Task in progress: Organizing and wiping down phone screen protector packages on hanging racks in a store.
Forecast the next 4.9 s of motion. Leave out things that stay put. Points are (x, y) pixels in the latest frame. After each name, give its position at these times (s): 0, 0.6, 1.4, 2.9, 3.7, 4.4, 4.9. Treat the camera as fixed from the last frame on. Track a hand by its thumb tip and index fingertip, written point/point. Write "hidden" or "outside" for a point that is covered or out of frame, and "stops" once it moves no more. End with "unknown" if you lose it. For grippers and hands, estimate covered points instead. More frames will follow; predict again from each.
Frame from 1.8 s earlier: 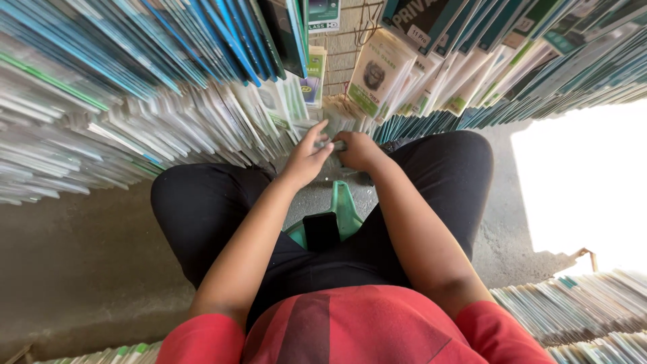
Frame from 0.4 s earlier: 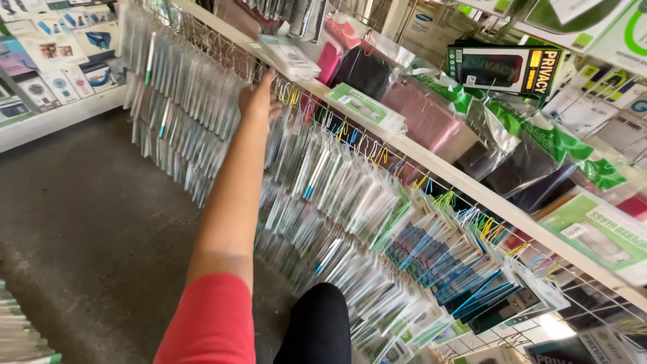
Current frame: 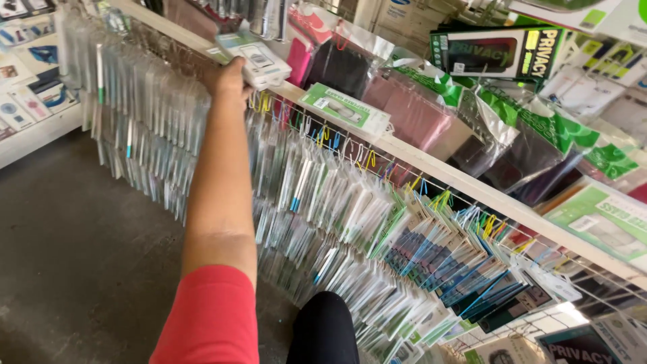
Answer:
stack of white and blue screen protector packages: (253, 59) (259, 99) (440, 362) (486, 149) (497, 153) (487, 143) (487, 143)
green and white tempered glass package: (604, 229) (604, 229) (604, 229) (604, 229) (604, 229) (604, 229) (600, 272)
left hand: (242, 58)/(226, 56) (259, 103)/(268, 89) (442, 354)/(460, 283) (477, 141)/(515, 115) (471, 156)/(520, 123) (596, 235)/outside (564, 284)/(586, 279)

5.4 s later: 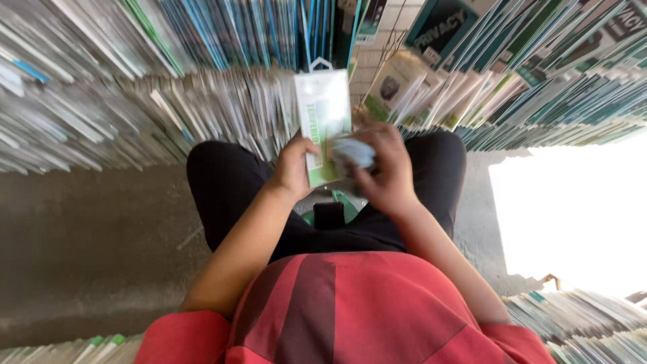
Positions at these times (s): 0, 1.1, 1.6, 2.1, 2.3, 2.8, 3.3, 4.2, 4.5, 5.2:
light blue cleaning cloth: (354, 154) (323, 152) (344, 126) (321, 172) (339, 145) (328, 151) (364, 127) (389, 125) (356, 126) (358, 134)
green and white tempered glass package: (326, 126) (323, 145) (325, 149) (305, 134) (312, 144) (325, 166) (330, 145) (308, 162) (314, 155) (314, 168)
left hand: (310, 137)/(335, 113) (306, 128)/(342, 136) (311, 126)/(341, 127) (302, 124)/(319, 118) (293, 118)/(333, 127) (314, 141)/(339, 136) (319, 151)/(340, 142) (306, 148)/(318, 125) (320, 151)/(319, 135) (318, 156)/(317, 139)
right hand: (358, 160)/(359, 142) (334, 158)/(335, 136) (339, 147)/(342, 126) (327, 179)/(325, 159) (334, 161)/(330, 140) (348, 143)/(339, 120) (376, 134)/(362, 112) (392, 128)/(390, 110) (362, 141)/(352, 120) (363, 140)/(364, 122)

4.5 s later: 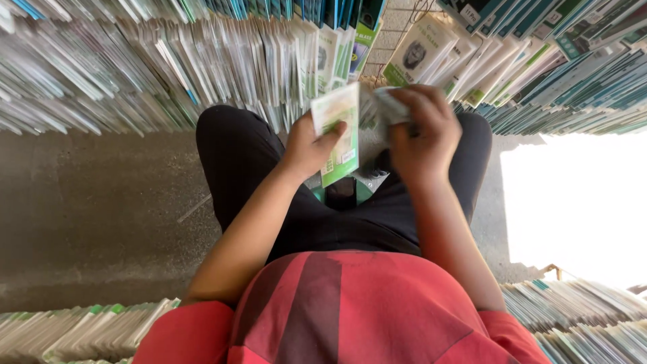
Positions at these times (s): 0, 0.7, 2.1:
light blue cleaning cloth: (389, 105) (388, 114) (381, 126)
green and white tempered glass package: (338, 134) (338, 148) (324, 149)
left hand: (342, 131)/(343, 113) (342, 136)/(342, 118) (325, 117)/(335, 123)
right hand: (394, 122)/(386, 98) (393, 121)/(396, 101) (386, 134)/(393, 113)

